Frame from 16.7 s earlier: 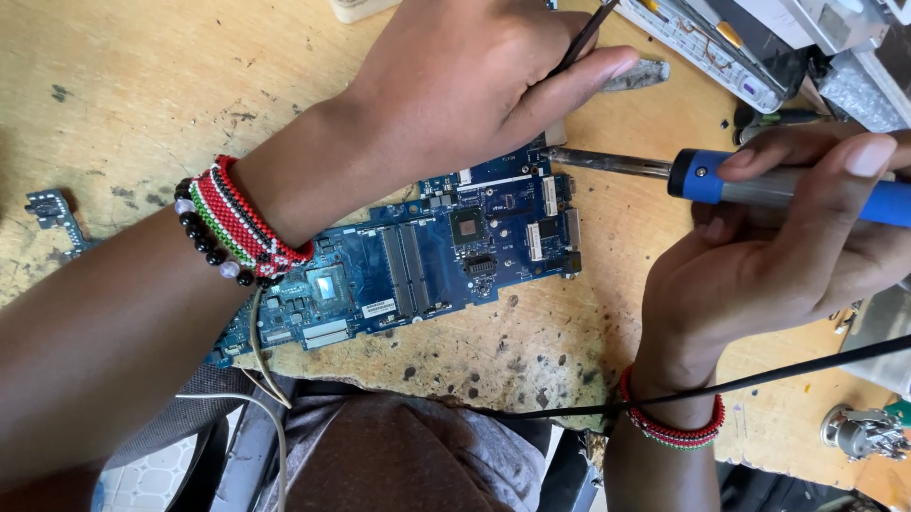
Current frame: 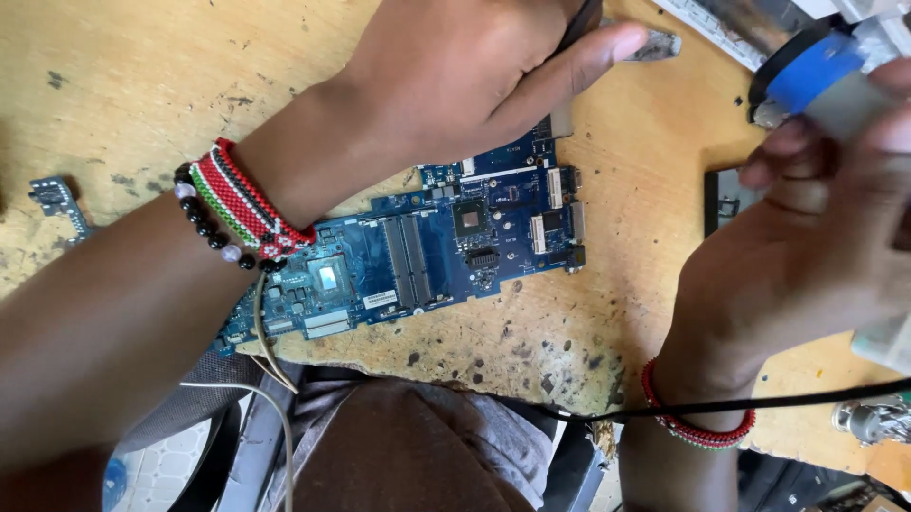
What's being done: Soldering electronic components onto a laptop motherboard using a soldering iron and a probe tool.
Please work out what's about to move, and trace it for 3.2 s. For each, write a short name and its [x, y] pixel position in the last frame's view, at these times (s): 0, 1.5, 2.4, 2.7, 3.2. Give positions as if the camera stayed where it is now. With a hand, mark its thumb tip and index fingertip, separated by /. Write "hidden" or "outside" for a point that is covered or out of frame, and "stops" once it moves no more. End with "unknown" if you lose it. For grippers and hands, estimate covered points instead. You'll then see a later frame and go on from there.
blue-handled soldering iron: [833, 88] [712, 241] [739, 215] [796, 206] [796, 193]
left hand: [629, 47]/[544, 49] [592, 43]/[483, 69] [597, 52]/[494, 72] [597, 49]/[486, 79] [597, 52]/[490, 82]
right hand: [903, 124]/[885, 82] [737, 232]/[780, 251] [771, 202]/[793, 220] [861, 184]/[822, 191] [866, 193]/[852, 179]

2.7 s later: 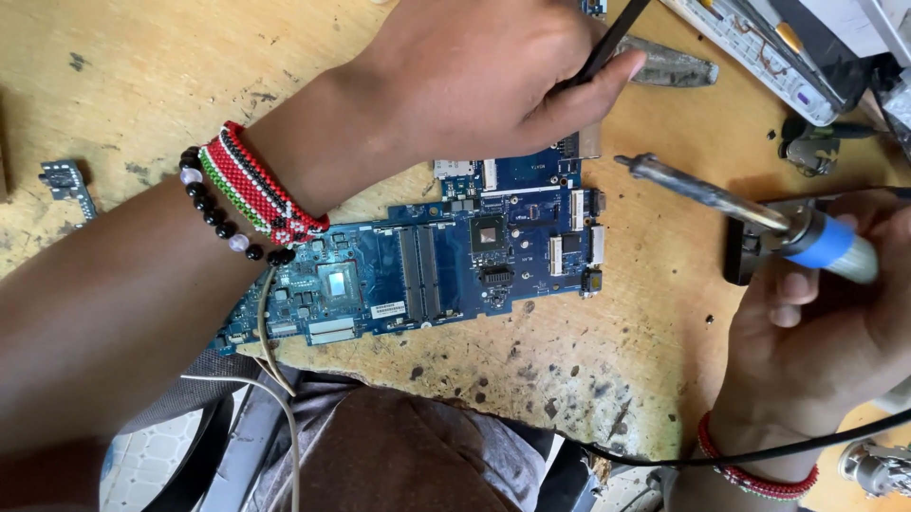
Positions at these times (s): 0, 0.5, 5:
blue-handled soldering iron: [828, 246] [829, 232] [721, 299]
left hand: [634, 67]/[515, 88] [634, 69]/[518, 92] [639, 71]/[559, 68]
right hand: [902, 229]/[858, 233] [906, 239]/[890, 223] [725, 319]/[775, 321]

